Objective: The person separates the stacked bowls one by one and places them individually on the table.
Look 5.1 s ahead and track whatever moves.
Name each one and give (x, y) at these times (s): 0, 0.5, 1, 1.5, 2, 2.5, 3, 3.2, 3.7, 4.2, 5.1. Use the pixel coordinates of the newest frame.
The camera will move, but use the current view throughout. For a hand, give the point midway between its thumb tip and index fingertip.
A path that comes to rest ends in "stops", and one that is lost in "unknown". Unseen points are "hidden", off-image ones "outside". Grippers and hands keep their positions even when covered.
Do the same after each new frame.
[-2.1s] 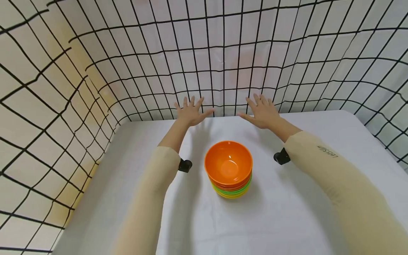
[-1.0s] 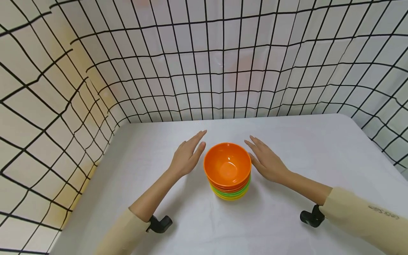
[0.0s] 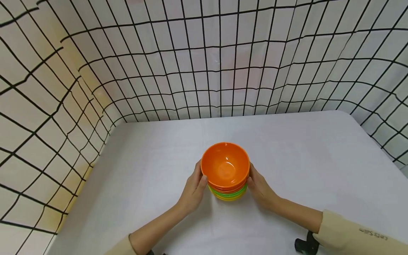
orange plastic bowl: (225, 165) (225, 165) (225, 165) (225, 165) (225, 164) (225, 163) (225, 163) (226, 163) (226, 163) (226, 162) (230, 147)
left hand: (211, 165) (211, 164) (218, 170) (223, 171) (224, 171) (223, 168) stops
right hand: (247, 166) (247, 166) (245, 164) (239, 166) (235, 164) (233, 164) (232, 163) (233, 163) (233, 162) (232, 162) (237, 148)

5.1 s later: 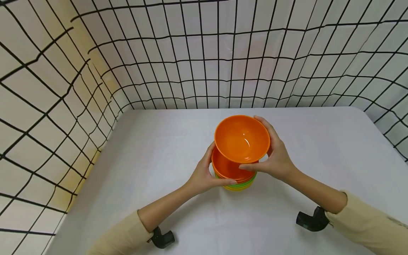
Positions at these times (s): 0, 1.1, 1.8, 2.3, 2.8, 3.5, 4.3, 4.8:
orange plastic bowl: (242, 140) (247, 126) (240, 109) (231, 106) (222, 108) (217, 114) (216, 116) (219, 118)
right hand: (249, 140) (254, 126) (247, 110) (237, 106) (227, 108) (224, 113) (223, 116) (224, 120)

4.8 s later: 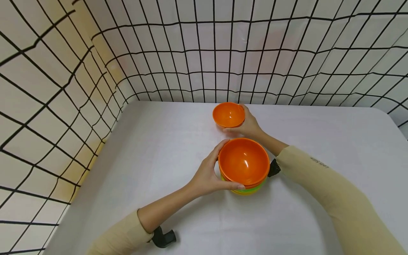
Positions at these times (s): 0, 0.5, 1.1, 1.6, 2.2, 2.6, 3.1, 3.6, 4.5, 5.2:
right hand: (234, 117) (241, 116) (259, 109) (262, 111) (267, 115) (263, 124) (262, 140) (258, 148) (253, 160) (252, 161)

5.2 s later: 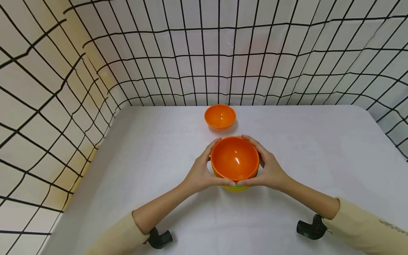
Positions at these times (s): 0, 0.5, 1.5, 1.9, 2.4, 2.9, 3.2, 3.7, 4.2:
dark orange plastic bowl: (235, 159) (235, 159) (236, 159) (236, 157) (244, 150) (253, 137) (267, 125) (271, 119) (273, 111)
right hand: (242, 158) (242, 158) (243, 158) (244, 156) (251, 149) (262, 138) (274, 126) (278, 120) (278, 111)

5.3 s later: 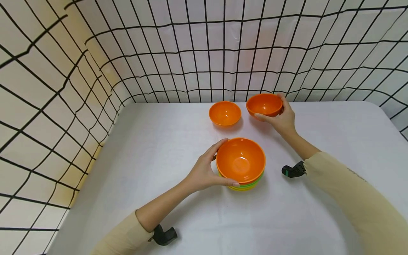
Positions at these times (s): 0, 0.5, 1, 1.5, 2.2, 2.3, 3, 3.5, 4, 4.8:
right hand: (270, 104) (268, 105) (267, 107) (270, 112) (278, 105) (277, 105) (264, 116) (257, 136) (251, 145) (247, 157)

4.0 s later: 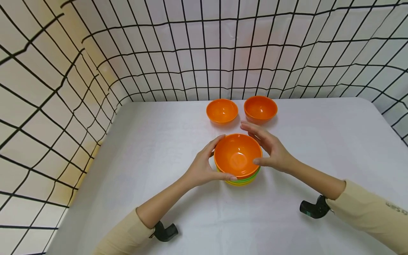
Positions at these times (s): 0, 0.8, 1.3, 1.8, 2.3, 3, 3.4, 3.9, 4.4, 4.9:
orange plastic bowl: (238, 156) (238, 155) (238, 155) (238, 155) (238, 155) (238, 155) (239, 152) (241, 146) (255, 133) (291, 118)
right hand: (247, 141) (244, 152) (243, 155) (243, 154) (243, 154) (244, 153) (245, 151) (247, 144) (262, 131) (295, 117)

